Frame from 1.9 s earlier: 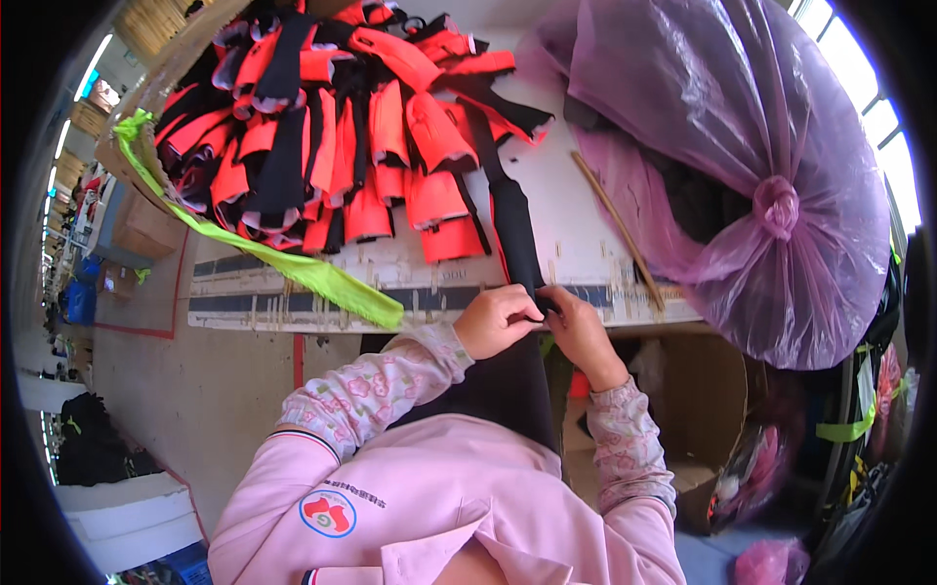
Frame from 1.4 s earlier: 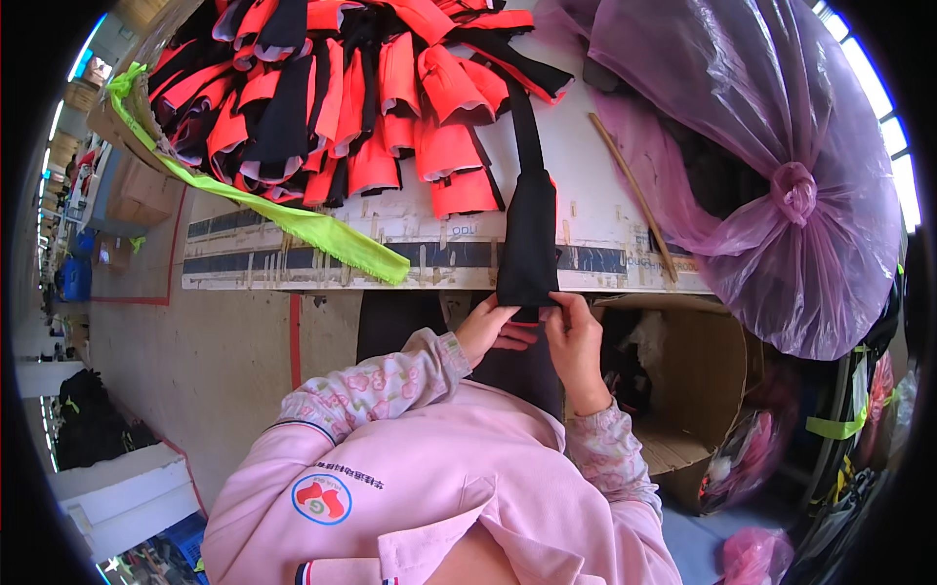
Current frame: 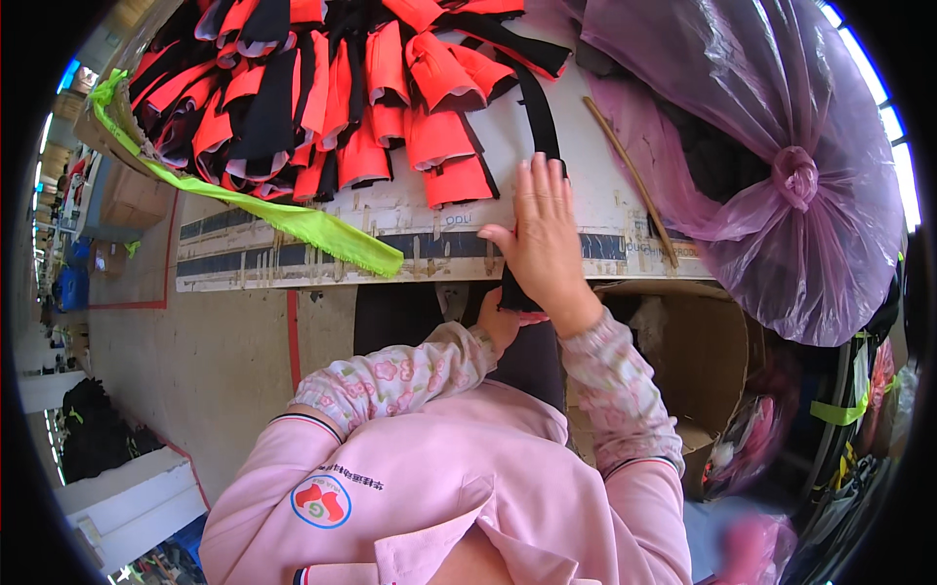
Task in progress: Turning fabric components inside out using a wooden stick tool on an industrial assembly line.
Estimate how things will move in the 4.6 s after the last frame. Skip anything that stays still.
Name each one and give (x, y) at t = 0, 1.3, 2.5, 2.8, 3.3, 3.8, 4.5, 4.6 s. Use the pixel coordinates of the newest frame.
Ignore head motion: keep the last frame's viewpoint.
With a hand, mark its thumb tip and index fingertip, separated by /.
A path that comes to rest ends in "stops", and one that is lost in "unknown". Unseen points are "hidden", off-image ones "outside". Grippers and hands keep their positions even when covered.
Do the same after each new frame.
black and neon-red fabric pouch with strap: (521, 278) (549, 234) (554, 229) (551, 228) (560, 232) (560, 231) (505, 146) (516, 152)
wooden stick: (632, 178) (614, 353) (570, 334) (553, 308) (562, 331) (558, 315) (594, 329) (628, 280)
left hand: (521, 303)/(531, 286) (542, 287)/(562, 293) (550, 290)/(567, 292) (548, 288)/(561, 301) (545, 289)/(560, 292) (553, 293)/(561, 297) (520, 217)/(537, 222) (523, 218)/(542, 228)
right hand: (500, 228)/(541, 173) (639, 429)/(632, 431) (568, 382)/(553, 394) (554, 316)/(540, 330) (558, 359)/(543, 369) (556, 330)/(542, 342) (603, 380)/(597, 383) (627, 360)/(625, 359)

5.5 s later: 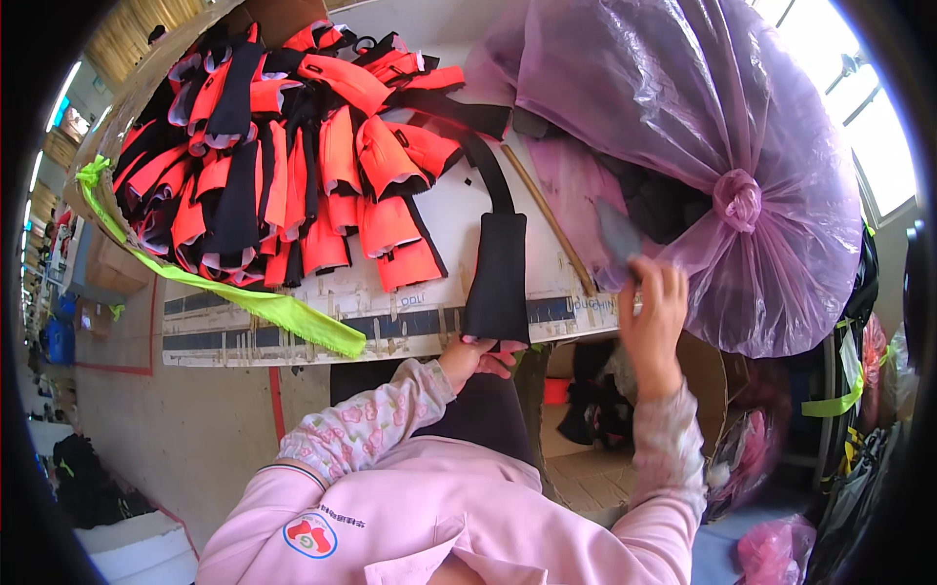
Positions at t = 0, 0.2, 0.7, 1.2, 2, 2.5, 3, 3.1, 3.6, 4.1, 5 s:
black and neon-red fabric pouch with strap: (498, 278) (495, 276) (500, 268) (505, 260) (519, 281) (504, 283) (499, 293) (499, 293) (503, 287) (507, 289) (496, 289)
dark gray foam pad: (619, 234) (609, 299) (586, 283) (566, 388) (510, 359) (484, 363) (474, 364) (473, 367) hidden hidden hidden
right hand: (643, 279)/(646, 260) (663, 293)/(662, 268) (554, 341)/(576, 285) (619, 439)/(617, 407) (523, 367)/(515, 348) (507, 363)/(501, 342) (494, 372)/(494, 367) (494, 373)/(492, 368) (488, 356)/(485, 342) (486, 371)/(490, 375) (486, 362)/(488, 356)

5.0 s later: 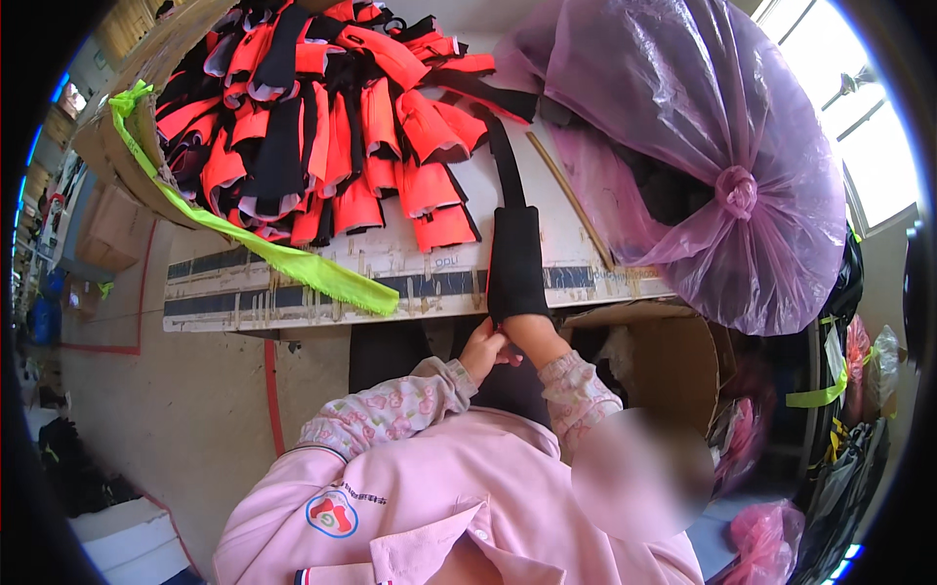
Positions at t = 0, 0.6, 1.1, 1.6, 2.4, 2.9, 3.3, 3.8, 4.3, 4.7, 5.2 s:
black and neon-red fabric pouch with strap: (517, 262) (527, 273) (523, 264) (519, 259) (517, 261) (517, 254) (507, 261) (504, 257) (570, 297) (599, 326) (655, 383)
left hand: (506, 334)/(516, 324) (518, 330)/(523, 321) (508, 327)/(513, 313) (509, 331)/(514, 324) (513, 323)/(519, 326) (507, 314)/(517, 322) (511, 332)/(512, 340) (507, 324)/(512, 338) (524, 260)/(553, 263) (574, 330)/(584, 324) (422, 205)/(407, 185)
right hand: (501, 333)/(501, 329) (498, 337)/(498, 331) (499, 325)/(501, 322) (500, 325)/(496, 317) (522, 335)/(514, 304) (521, 328)/(517, 305) (470, 273)/(487, 228) (517, 328)/(512, 285) (601, 350)/(595, 326) (628, 385)/(621, 359) (685, 384)/(689, 373)

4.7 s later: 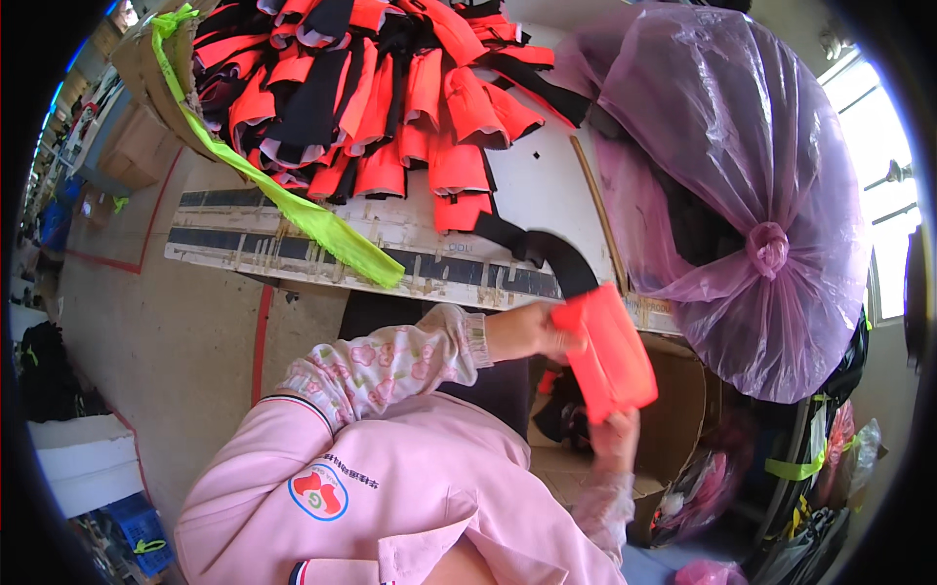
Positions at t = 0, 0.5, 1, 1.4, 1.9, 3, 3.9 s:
black and neon-red fabric pouch with strap: (605, 351) (646, 424) stops
black and neon-red fabric pouch with strap: (461, 214) (461, 214) (481, 195) (483, 190) (543, 245) (507, 257) (513, 259)
black and neon-red fabric pouch with strap: (458, 167) (461, 168) (436, 173) (461, 173) stops
left hand: (576, 347)/(588, 343) (451, 183)/(440, 160) (426, 229)/(440, 230) (478, 248)/(472, 200) (519, 311)/(525, 297) (488, 306)/(500, 316) (496, 324)/(508, 322)
right hand: (617, 413)/(616, 385) (672, 425)/(678, 415) (503, 229)/(515, 229) (481, 229)/(494, 233) (543, 311)/(564, 280) (521, 322)/(514, 294) (474, 267)/(507, 223)

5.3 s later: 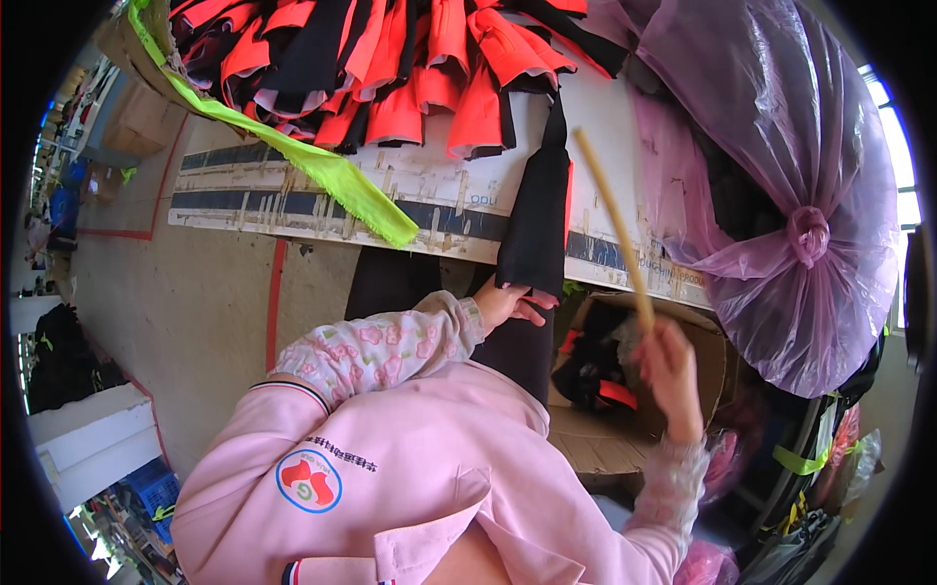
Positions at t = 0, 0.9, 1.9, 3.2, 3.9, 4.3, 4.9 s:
black and neon-red fabric pouch with strap: (539, 222) (539, 220) (559, 229) (569, 236) (560, 225) (564, 232) (574, 234)
wooden stick: (616, 230) (545, 306) (565, 325) (563, 374) (564, 310) (559, 351) (559, 324)
right hand: (651, 340)/(647, 336) (541, 319)/(537, 328) (560, 349)/(547, 353) (556, 434)/(552, 440) (560, 320)/(547, 333) (549, 393)/(532, 402) (552, 335)/(537, 344)

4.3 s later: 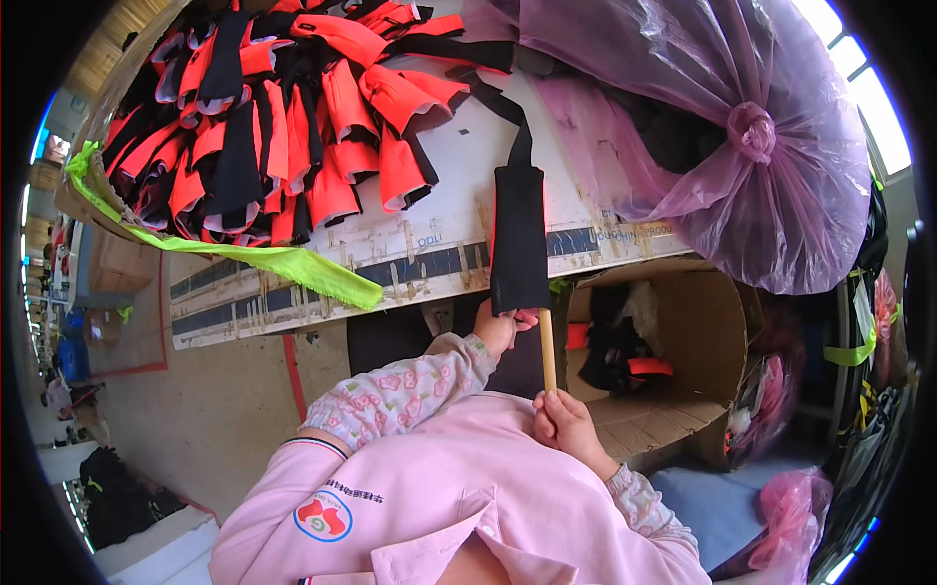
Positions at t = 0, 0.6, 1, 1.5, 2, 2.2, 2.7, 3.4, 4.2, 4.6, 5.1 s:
black and neon-red fabric pouch with strap: (518, 240) (528, 238) (458, 177) (514, 219) (513, 219) (514, 220) (513, 212) (534, 209) (528, 223) (523, 219) (513, 228)
wooden stick: (548, 351) (539, 326) (533, 306) (602, 189) stops
dark gray foam pad: hidden hidden hidden hidden (623, 135) (617, 158) (638, 156) (542, 285) hidden hidden hidden
left hand: (518, 298)/(529, 307) (522, 304)/(531, 302) (470, 238)/(487, 239) (513, 284)/(525, 292) (513, 284)/(520, 288) (512, 284)/(523, 291) (516, 271)/(532, 280) (553, 271)/(567, 279) (538, 300)/(543, 302) (531, 317)/(537, 293) (517, 298)/(518, 290)
right hand: (553, 393)/(539, 407) (537, 339)/(525, 352) (583, 369)/(582, 368) (675, 154)/(682, 150) (625, 152)/(626, 147) (577, 194)/(581, 182) (669, 167)/(679, 151) (574, 297)/(563, 267) (534, 311)/(539, 309) (535, 301)/(542, 305) (505, 307)/(508, 309)

